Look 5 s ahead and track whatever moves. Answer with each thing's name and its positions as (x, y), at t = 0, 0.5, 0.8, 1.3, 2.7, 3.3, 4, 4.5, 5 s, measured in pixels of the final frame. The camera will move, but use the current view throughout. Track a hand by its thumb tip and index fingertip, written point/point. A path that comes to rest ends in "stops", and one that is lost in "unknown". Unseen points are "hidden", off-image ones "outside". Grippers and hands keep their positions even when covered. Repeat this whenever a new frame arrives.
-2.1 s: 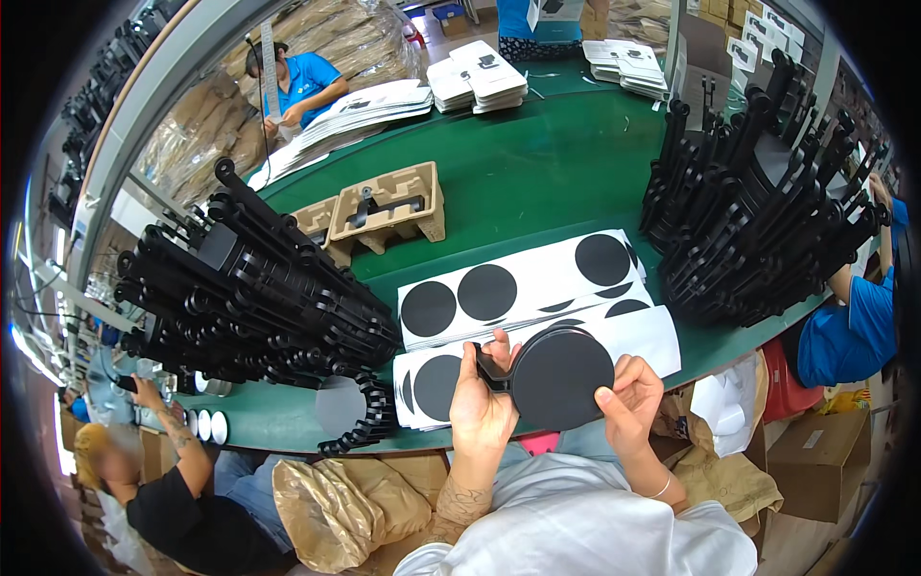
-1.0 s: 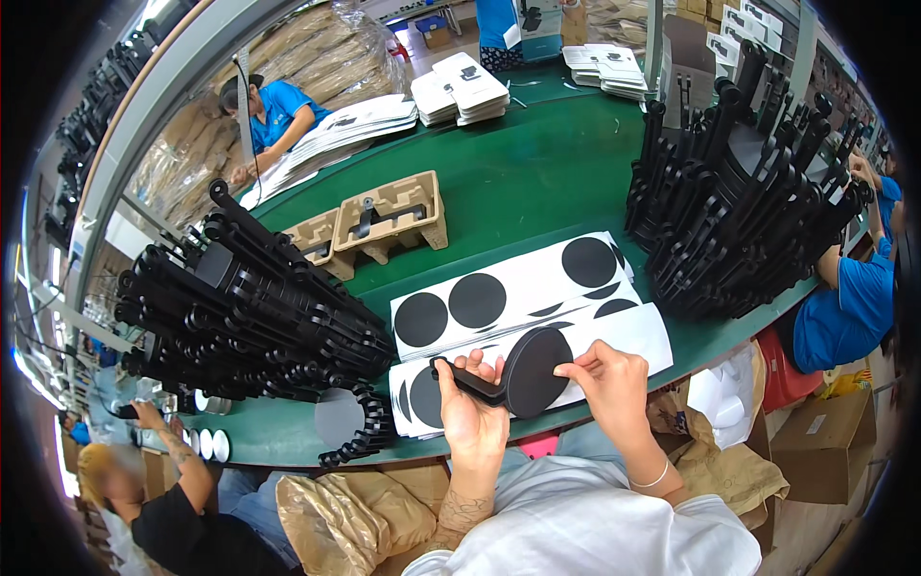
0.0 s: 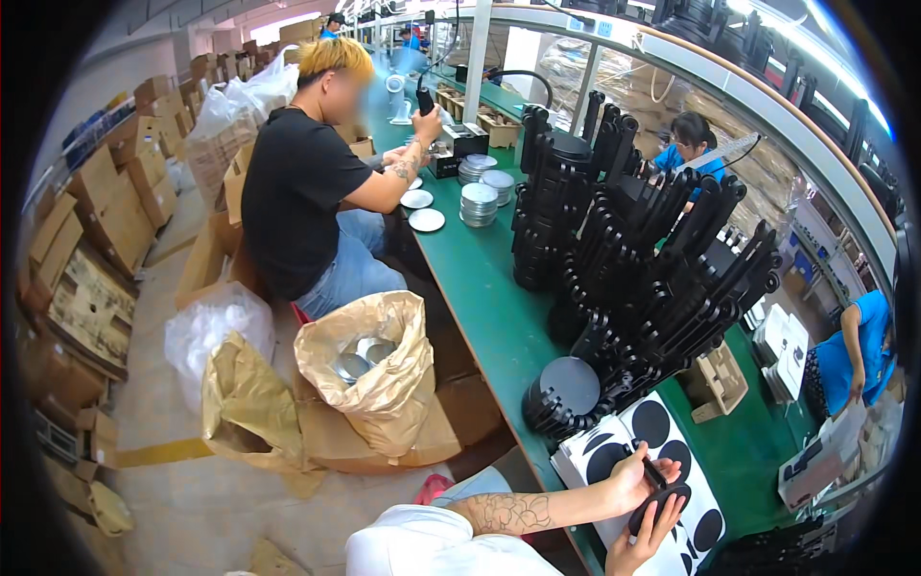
black round stand base with hinged arm: (659, 510) (706, 506) (760, 431) hidden hidden hidden hidden hidden hidden
left hand: (644, 443)/(654, 456) (678, 520)/(689, 478) (658, 522)/(665, 496) (659, 538)/(670, 512) (658, 537)/(665, 511) (657, 541)/(668, 512) (654, 524)/(670, 496) (606, 468)/(614, 438) (603, 471)/(610, 432)
right hand: (636, 520)/(654, 498) (716, 515)/(726, 496) (772, 433)/(781, 422) (771, 405)/(775, 406) (740, 394)/(744, 380) (738, 407)/(750, 387) (723, 424)/(740, 400) (614, 473)/(628, 455) (612, 466)/(624, 444)

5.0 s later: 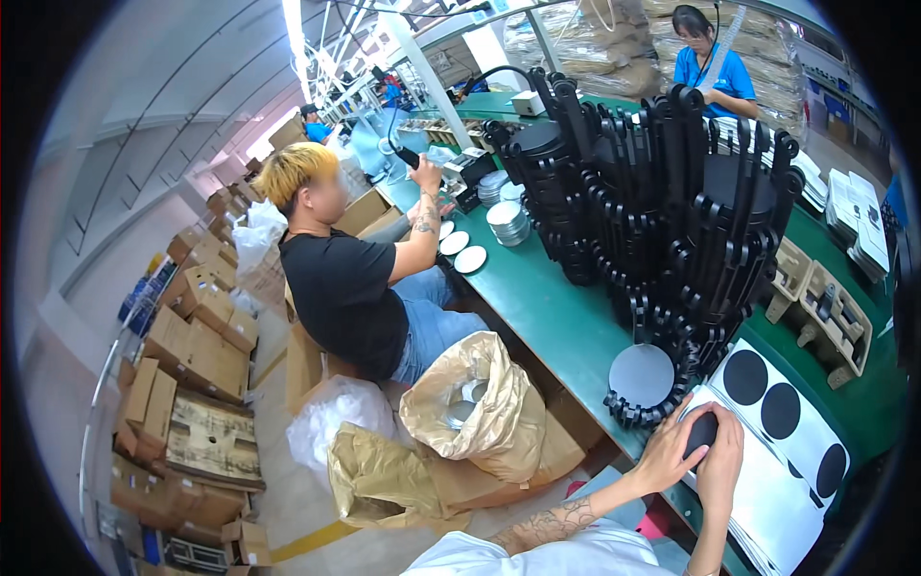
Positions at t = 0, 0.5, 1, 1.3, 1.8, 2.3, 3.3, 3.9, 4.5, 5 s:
black round adhesive pad: (701, 433) (699, 435) (748, 465) (757, 454) (753, 456) (748, 454) (743, 450) (744, 447) (744, 445) (757, 434)
black round stand base with metal plate and hinged arm: hidden hidden hidden hidden hidden hidden hidden hidden (593, 108) (487, 108)
left hand: (703, 446)/(701, 403) (702, 458)/(699, 403) (698, 474)/(710, 424) (674, 489)/(701, 438) (599, 182)/(600, 162) (600, 169)/(599, 163) (609, 177)/(621, 122) (597, 169)/(671, 143) (615, 122)/(665, 69) (531, 176)/(458, 49)
right hand: (711, 438)/(718, 410) (703, 442)/(714, 411) (753, 463)/(770, 449) (770, 462)/(782, 453) (769, 461)/(779, 452) (766, 458)/(774, 447) (762, 449)/(771, 441) (758, 458)/(767, 450) (758, 456)/(769, 448) (770, 449)/(778, 444)

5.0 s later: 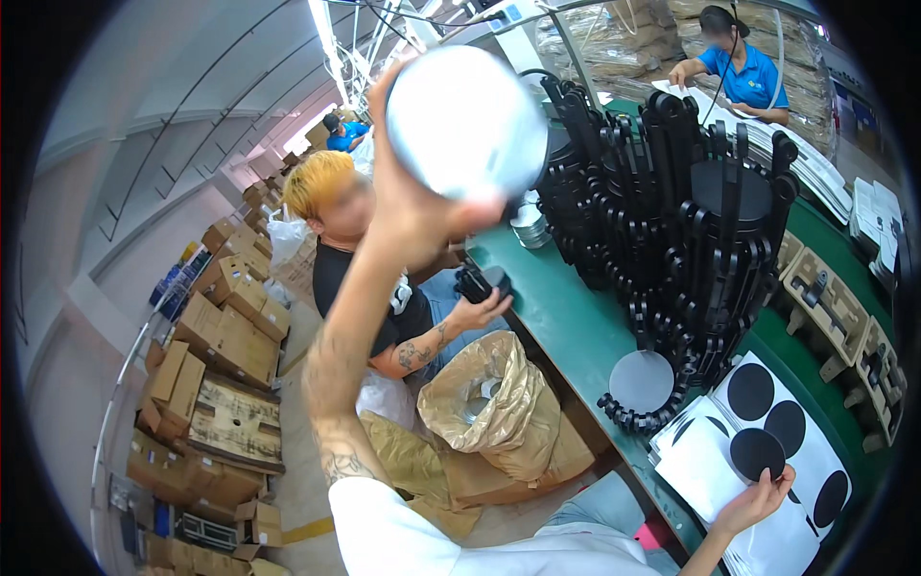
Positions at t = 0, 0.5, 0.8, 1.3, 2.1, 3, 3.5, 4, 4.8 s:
black round adhesive pad: (757, 454) (758, 432) (664, 495) (638, 498) (640, 490) (655, 468) (668, 487) (693, 510) (706, 527)
black round stand base with metal plate and hinged arm: (466, 127) (496, 440) (579, 480) (634, 491) (637, 487) (650, 468) (664, 488) (690, 510) (703, 529)
left hand: (505, 187)/(442, 72) (459, 472)/(497, 401) (520, 448)/(597, 430) (568, 470)/(646, 444) (579, 468)/(651, 440) (652, 495)/(659, 439) (660, 528)/(672, 444) (684, 539)/(706, 473) (676, 573)/(709, 552)
right hand: (770, 471)/(779, 466) (765, 455)/(780, 446) (694, 490)/(711, 485) (671, 494)/(679, 498) (670, 492)/(681, 495) (675, 469)/(684, 454) (669, 474)/(690, 424) (730, 471)/(726, 426) (779, 473)/(747, 439)

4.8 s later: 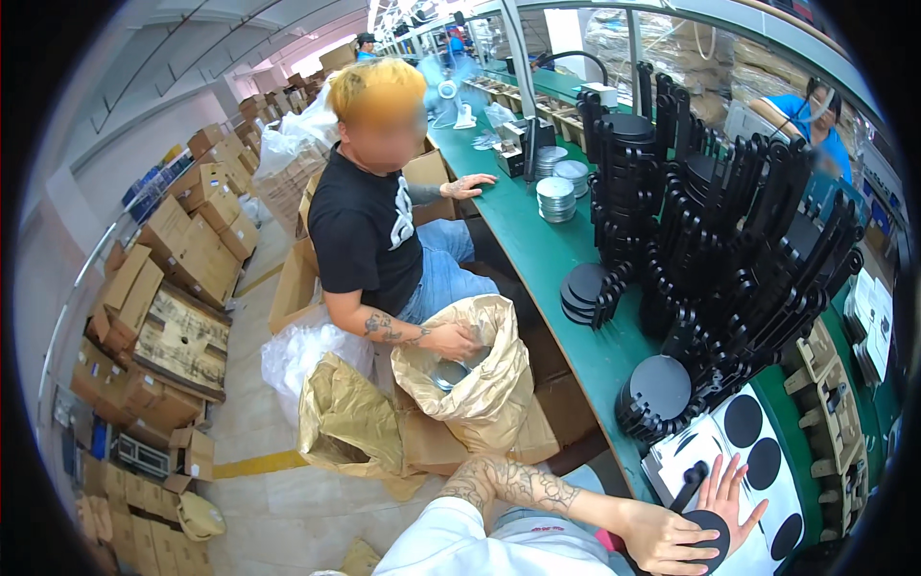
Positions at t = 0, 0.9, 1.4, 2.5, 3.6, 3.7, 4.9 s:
black round stand base with metal plate and hinged arm: (698, 541) (861, 455) hidden hidden hidden hidden hidden
left hand: outside/(701, 564) (692, 518)/(716, 494) (696, 526)/(718, 497) (695, 523)/(717, 498) (713, 552)/(739, 516) (711, 552)/(738, 517) (704, 542)/(730, 513)

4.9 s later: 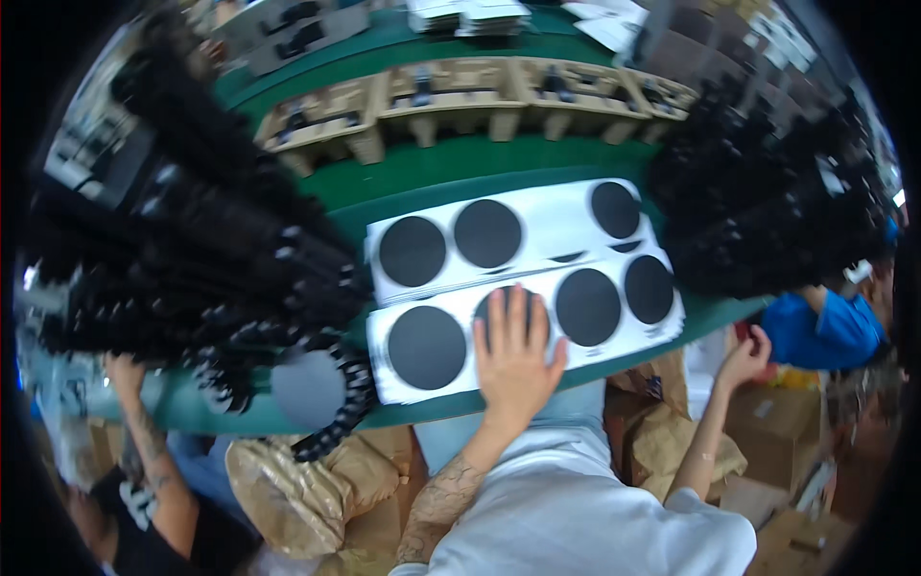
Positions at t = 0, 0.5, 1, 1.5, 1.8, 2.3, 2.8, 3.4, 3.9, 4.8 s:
black round adhesive pad: (587, 307) (587, 307) (651, 278) (654, 265) (664, 265) (647, 251) (604, 310) (473, 448) (469, 431) (446, 415)
black round stand base with metal plate and hinged arm: (220, 377) (220, 377) (220, 377) (220, 377) (220, 377) (214, 371) (185, 496) (419, 500) (453, 450) (430, 433)
left hand: (559, 339)/(537, 299) (587, 328)/(555, 284) (599, 340)/(549, 287) (229, 434)/(215, 434) (245, 375)/(204, 346) (244, 374)/(206, 336) (203, 503)/(162, 440) (361, 524)/(371, 389) (380, 498)/(391, 367) (456, 455)/(390, 370)
right hand: (753, 337)/(755, 328) (589, 291)/(576, 270) (661, 252)/(665, 257) (686, 244)/(683, 245) (684, 249)/(675, 242) (683, 244)/(673, 237) (695, 258)/(688, 254) (509, 427)/(529, 395) (510, 406)/(531, 382) (485, 392)/(499, 379)

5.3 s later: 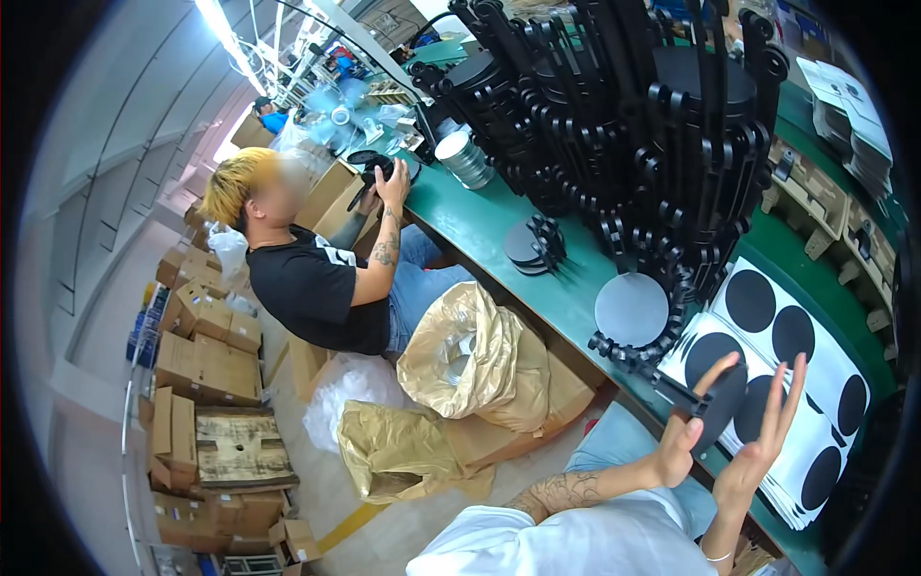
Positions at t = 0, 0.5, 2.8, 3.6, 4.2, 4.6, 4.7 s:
black round adhesive pad: (721, 406) (746, 415) hidden hidden hidden hidden hidden
black round stand base with metal plate and hinged arm: (717, 405) (744, 408) hidden hidden hidden hidden hidden
black round adhesive pad: (757, 409) (757, 409) (757, 409) (757, 409) (751, 422) (801, 438) (802, 428)
left hand: (697, 421)/(725, 361) (727, 411)/(759, 380) (766, 458)/(780, 416) (738, 431)/(744, 367) (735, 445)/(745, 368) (732, 439)/(747, 381) (651, 415)/(656, 381)
right hand: (759, 440)/(784, 363) (800, 492)/(830, 378) unknown

